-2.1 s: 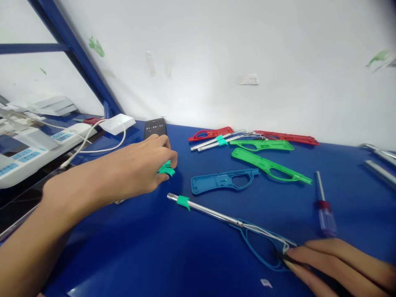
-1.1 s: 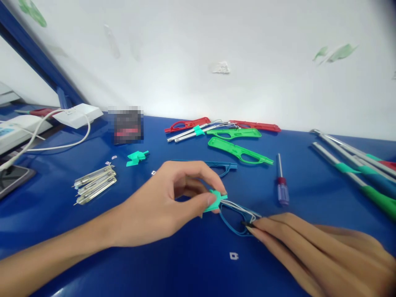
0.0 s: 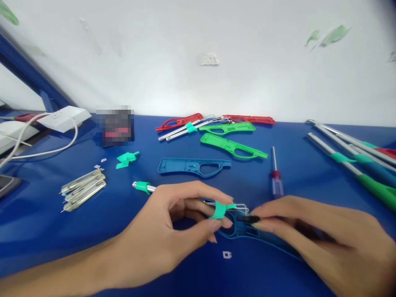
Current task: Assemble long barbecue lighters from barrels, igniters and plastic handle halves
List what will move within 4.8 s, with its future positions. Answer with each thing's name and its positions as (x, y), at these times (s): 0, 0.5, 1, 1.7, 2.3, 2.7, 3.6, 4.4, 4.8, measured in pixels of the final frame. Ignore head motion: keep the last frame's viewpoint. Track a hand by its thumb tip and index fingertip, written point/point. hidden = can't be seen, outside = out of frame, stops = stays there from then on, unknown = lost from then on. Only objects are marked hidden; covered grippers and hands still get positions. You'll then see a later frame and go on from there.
mint green plastic trigger: (220, 210) (217, 203) (217, 205) (220, 221) (226, 220) (230, 224) (231, 229) (233, 234) (233, 236)
black piezo igniter: (249, 219) (252, 220) (249, 221) (250, 224) (250, 226) (251, 228) (250, 235) (249, 237) (249, 239)
metal barrel with green collar: (150, 189) (146, 197) (145, 199) (146, 199) (155, 199) (156, 202) (164, 199) (159, 204) (157, 204)
left hand: (227, 223)/(236, 209) (217, 196)/(231, 202) (217, 202)/(230, 202) (226, 215)/(231, 218) (218, 216)/(222, 221) (217, 221)/(222, 221) (227, 229)/(226, 232) (226, 233)/(234, 238) (228, 231)/(234, 238)
right hand: (259, 239)/(252, 222) (269, 213)/(266, 217) (266, 222)/(265, 225) (279, 231)/(265, 240) (272, 239)/(267, 248) (269, 235)/(269, 251) (264, 239)/(271, 267) (260, 243)/(276, 275) (255, 253)/(260, 263)

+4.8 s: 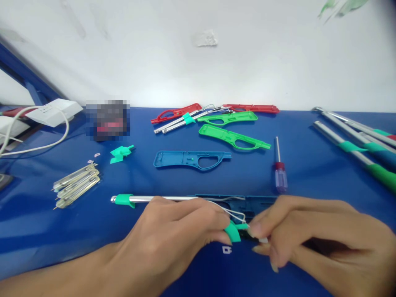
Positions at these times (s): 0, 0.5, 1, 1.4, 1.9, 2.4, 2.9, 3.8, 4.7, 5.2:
mint green plastic trigger: (233, 232) (235, 237) (235, 238) (237, 243) (239, 252) (235, 237) (232, 223) (228, 212) (229, 215) (229, 223)
black piezo igniter: (250, 235) (250, 241) (249, 242) (251, 246) (255, 256) (252, 246) (244, 227) (242, 220) (244, 225) (242, 230)
blue plastic handle half: (252, 204) (252, 204) (252, 204) (252, 204) (252, 204) (252, 204) (247, 209) (242, 208) (243, 227) (241, 223)
metal barrel with green collar: (152, 199) (150, 202) (148, 204) (145, 211) (143, 215) (152, 201) (160, 189) (158, 184) (156, 189) (154, 189)
left hand: (227, 227)/(234, 235) (220, 228)/(231, 245) (215, 226)/(231, 244) (217, 238)/(239, 250) (223, 251)/(233, 257) unknown
right hand: (257, 250)/(262, 260) (258, 252)/(275, 273) (265, 279)/(254, 237) (264, 253)/(273, 249) (263, 255)/(272, 269) (272, 257)/(274, 265) (254, 228)/(261, 237) (253, 238)/(253, 232) (262, 234)/(254, 236) (262, 243)/(256, 247)

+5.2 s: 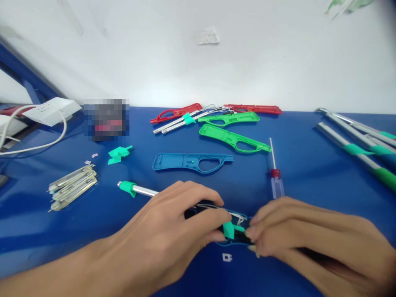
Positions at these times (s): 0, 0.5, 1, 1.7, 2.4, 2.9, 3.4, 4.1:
mint green plastic trigger: (230, 229) (229, 230) (228, 230) (229, 232) (227, 232) (228, 234) (229, 236) (235, 242)
black piezo igniter: (243, 238) (242, 238) (242, 238) (243, 239) (242, 239) (241, 238) (241, 241) (242, 249)
metal barrel with green collar: (152, 193) (152, 193) (152, 194) (152, 194) (151, 196) (148, 198) (136, 209) (128, 217)
left hand: (216, 226)/(232, 223) (221, 231)/(232, 224) (222, 229)/(230, 222) (219, 228)/(232, 221) (213, 234)/(226, 226) (214, 233)/(226, 226) (204, 231)/(225, 235) (229, 245)/(236, 232)
right hand: (264, 251)/(258, 256) (266, 239)/(254, 245) (262, 237)/(254, 247) (267, 241)/(254, 243) (281, 279)/(249, 245) (270, 243)/(247, 238) (261, 254)/(244, 243) (272, 248)/(246, 251)

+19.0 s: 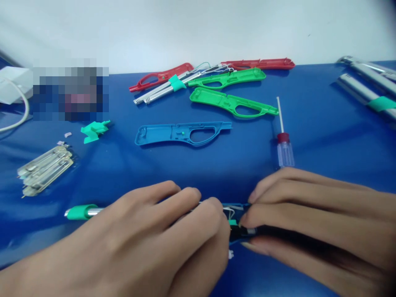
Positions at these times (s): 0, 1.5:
left hand: (209, 245)/(215, 237) (220, 231)/(213, 243)
right hand: (251, 284)/(233, 236) (255, 254)/(238, 234)

